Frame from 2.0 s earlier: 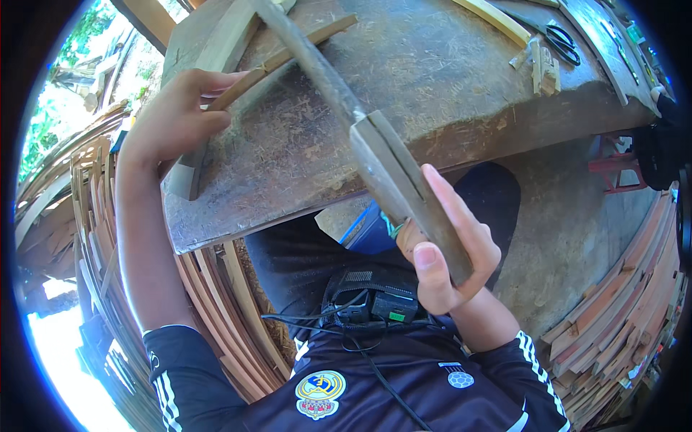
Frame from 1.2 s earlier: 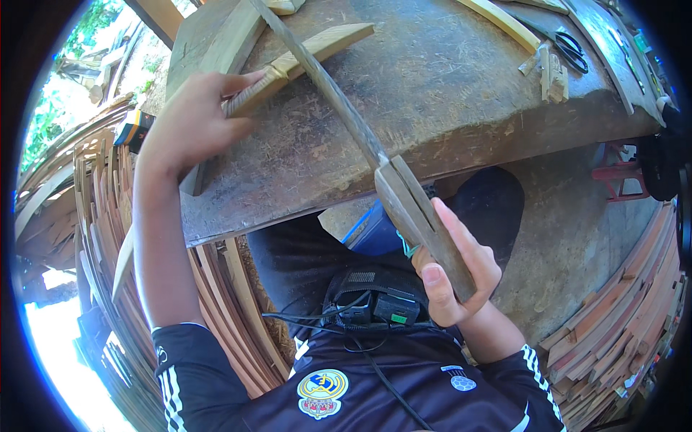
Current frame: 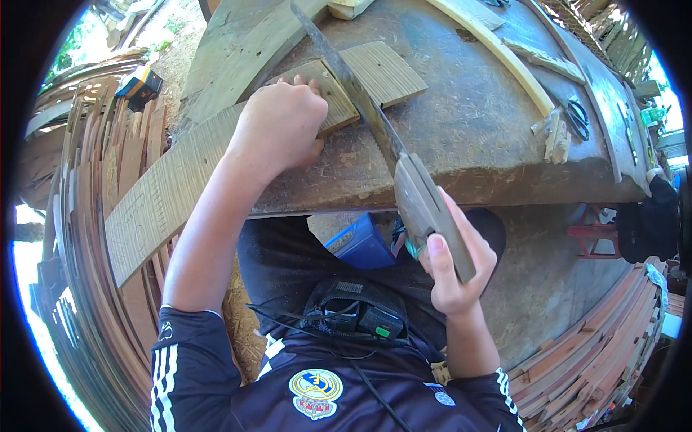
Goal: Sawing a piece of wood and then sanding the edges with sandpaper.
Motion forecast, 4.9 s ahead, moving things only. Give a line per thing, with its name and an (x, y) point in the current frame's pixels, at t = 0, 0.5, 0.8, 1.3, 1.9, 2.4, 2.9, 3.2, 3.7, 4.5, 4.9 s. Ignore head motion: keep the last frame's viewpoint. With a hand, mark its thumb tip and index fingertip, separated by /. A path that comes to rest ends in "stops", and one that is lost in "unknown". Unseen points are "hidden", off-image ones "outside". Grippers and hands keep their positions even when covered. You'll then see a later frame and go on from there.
hand saw with wooden handle: (387, 138) (406, 165) (412, 149) (443, 130) (458, 131) (456, 207) (447, 193) (440, 175) (449, 196) (446, 187) (434, 175)
wide curved wooden plank with a groove: (211, 151) (188, 155) (207, 151) (255, 137) (242, 150) (291, 193) (264, 169) (315, 154) (318, 172) (307, 172) (288, 157)
left hand: (299, 143)/(300, 92) (294, 125)/(288, 102) (310, 124)/(311, 92) (327, 88)/(342, 51) (368, 113)/(347, 83) (364, 182)/(372, 138) (375, 186)/(369, 124) (348, 69)/(343, 73) (353, 72)/(344, 80) (374, 118)/(344, 76) (351, 142)/(334, 66)
right hand: (437, 250)/(444, 205) (466, 269)/(466, 228) (467, 265)/(469, 223) (470, 299)/(496, 238) (491, 287)/(511, 228) (495, 336)/(500, 293) (483, 305)/(483, 269) (482, 295)/(484, 259) (485, 312)/(487, 273) (491, 295)/(488, 261) (483, 280)/(485, 244)

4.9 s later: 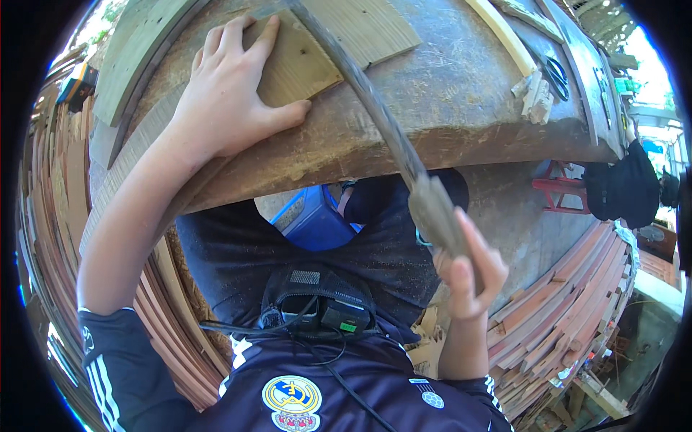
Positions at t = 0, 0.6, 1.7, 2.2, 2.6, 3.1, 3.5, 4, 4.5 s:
hand saw with wooden handle: (394, 138) (422, 140) (408, 117) (385, 126) (377, 117) (404, 146) (421, 165) (412, 126) (416, 120)
wide curved wooden plank with a groove: (211, 135) (214, 130) (230, 123) (256, 124) (238, 110) (239, 94) (245, 99) (232, 81) (224, 100)
left hand: (287, 105)/(262, 16) (319, 110)/(306, 21) (315, 108)/(286, 22) (321, 146)/(319, 48) (307, 123)/(296, 32) (297, 98)/(278, 20) (319, 109)/(298, 29) (285, 87)/(273, 11) (300, 93)/(284, 18)
right hand: (458, 263)/(459, 219) (467, 247)/(464, 201) (467, 236)/(468, 188) (443, 263)/(451, 213) (441, 254)/(451, 201) (472, 267)/(478, 221) (473, 287)/(478, 244) (489, 251)/(492, 201) (502, 265)/(498, 214)

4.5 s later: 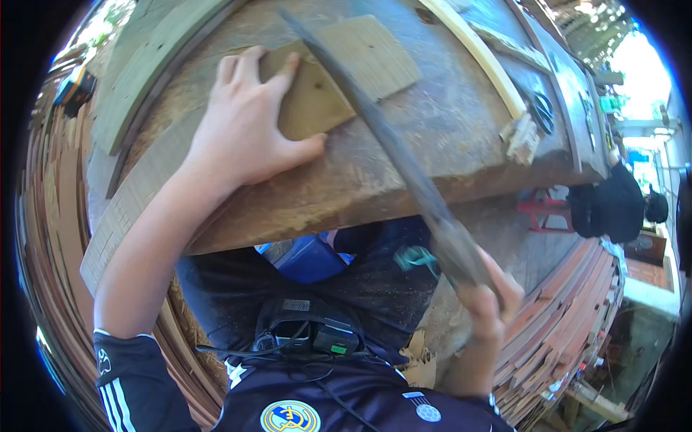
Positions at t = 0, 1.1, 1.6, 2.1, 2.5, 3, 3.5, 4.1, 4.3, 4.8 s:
hand saw with wooden handle: (407, 167) (430, 178) (401, 153) (415, 177) (436, 197) (432, 159) (543, 178) (466, 57) (465, 51) (465, 51)
wide curved wooden plank with a groove: (227, 140) (234, 143) (232, 145) (224, 150) (232, 141) (225, 118) (237, 138) (258, 161) (255, 147) (255, 147)
left hand: (300, 138)/(287, 59) (326, 139)/(320, 62) (320, 139)/(311, 61) (326, 139)/(317, 61) (337, 137)/(330, 59) (312, 104)/(297, 39) (309, 141)/(317, 59) (305, 181)/(322, 79) (314, 186)/(324, 85) (323, 190)/(317, 93)
right hand: (481, 300)/(479, 253) (478, 297)/(479, 252) (456, 278)/(459, 234) (469, 293)/(471, 247) (484, 302)/(483, 256) (496, 268)/(485, 229) (548, 281)/(539, 265) (463, 127)/(468, 94) (473, 36)/(478, 19) outside

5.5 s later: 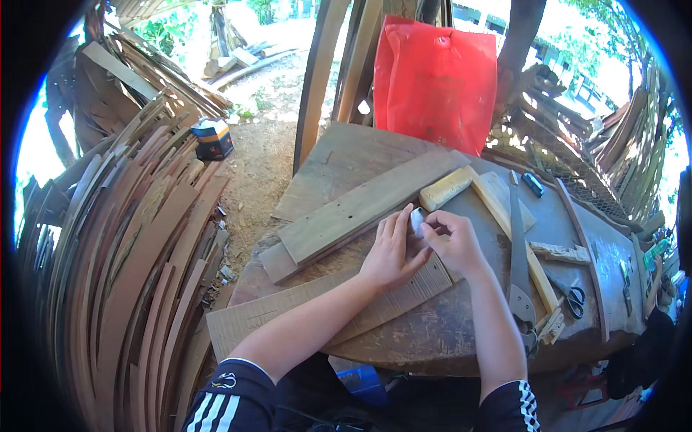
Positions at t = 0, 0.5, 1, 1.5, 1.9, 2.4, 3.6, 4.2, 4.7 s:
small folded piece of sandpaper: (417, 221) (441, 204) (430, 208) (439, 211) (453, 210) (450, 219) (451, 232) (452, 219) (452, 242)
left hand: (428, 254)/(408, 207) (433, 230)/(422, 198) (429, 213)/(434, 209) (429, 212)/(434, 211) (442, 211)/(443, 210) (441, 208)/(438, 212) (438, 230)/(450, 228) (447, 222)/(441, 211) (433, 191)/(430, 195)
right hand: (428, 226)/(428, 227) (447, 220)/(451, 217) (441, 221)/(443, 209) (439, 222)/(444, 205) (450, 219)/(449, 211) (443, 229)/(444, 214) (461, 227)/(451, 215) (458, 215)/(456, 203) (450, 244)/(454, 236)

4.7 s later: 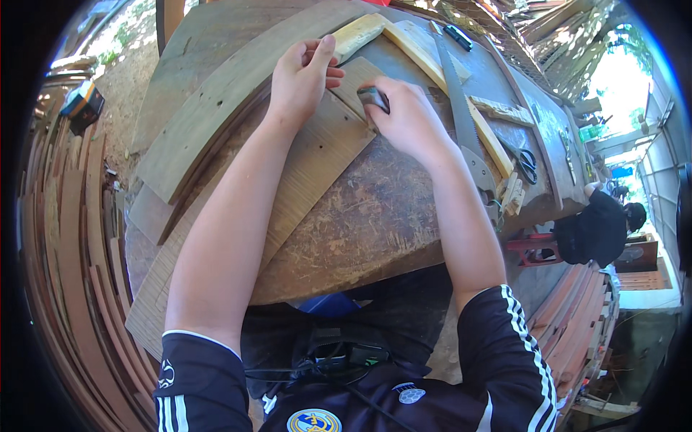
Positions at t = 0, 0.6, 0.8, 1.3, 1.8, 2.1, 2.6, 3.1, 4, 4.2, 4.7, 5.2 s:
wide curved wooden plank with a groove: (297, 178) (297, 178) (297, 178) (294, 192) (299, 185) (290, 190) (285, 180) (279, 188) (250, 184) (254, 182) (257, 192) (263, 184)
small folded piece of sandpaper: (374, 99) (353, 85) (355, 88) (348, 86) (398, 76) (337, 71) (337, 80) (352, 86) (382, 135) (370, 117) (396, 155) (380, 123)
left hand: (334, 39)/(330, 48) (330, 44)/(332, 49) (327, 41)/(328, 45) (312, 35)/(320, 47) (316, 32)/(326, 51) (303, 33)/(316, 45) (325, 81)/(339, 67) (317, 79)/(334, 75) (368, 153)/(325, 70) (368, 161)/(328, 76) (383, 175)/(345, 88) (385, 178)/(348, 94)
right hand: (370, 103)/(373, 92) (343, 93)/(356, 90) (344, 94)/(353, 92) (347, 94)/(357, 93) (380, 93)/(385, 92) (343, 78)/(339, 72) (339, 90)/(338, 83) (353, 91)/(363, 96) (380, 139)/(385, 134) (369, 126)/(378, 124) (389, 153)/(399, 153) (381, 134)/(388, 134)

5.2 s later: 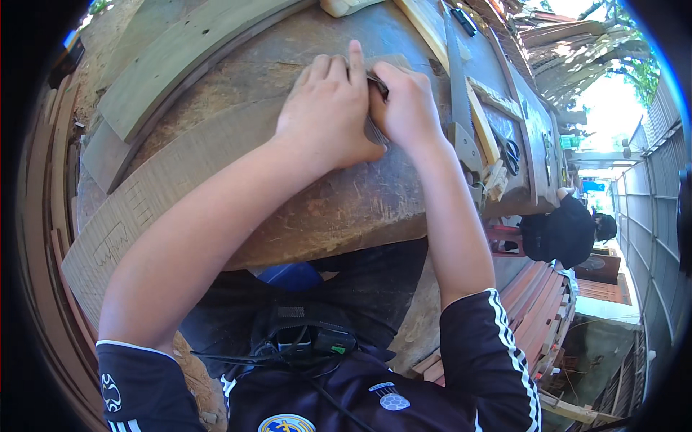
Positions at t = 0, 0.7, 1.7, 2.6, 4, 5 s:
wide curved wooden plank with a groove: (238, 132) (242, 132) (304, 151) (261, 160) (250, 143) (251, 132)
small folded piece of sandpaper: (377, 83) (456, 160) (407, 183) (415, 133) (410, 159) (393, 92)
left hand: (374, 141)/(350, 47) (370, 140)/(351, 43) (359, 191)/(381, 89) (378, 190)/(377, 89) (376, 168)/(369, 72) (373, 151)/(362, 58)
right hand: (376, 94)/(384, 96) (441, 166)/(445, 163) (401, 180)/(409, 171) (398, 132)/(407, 141) (404, 154)/(412, 163) (383, 96)/(392, 103)

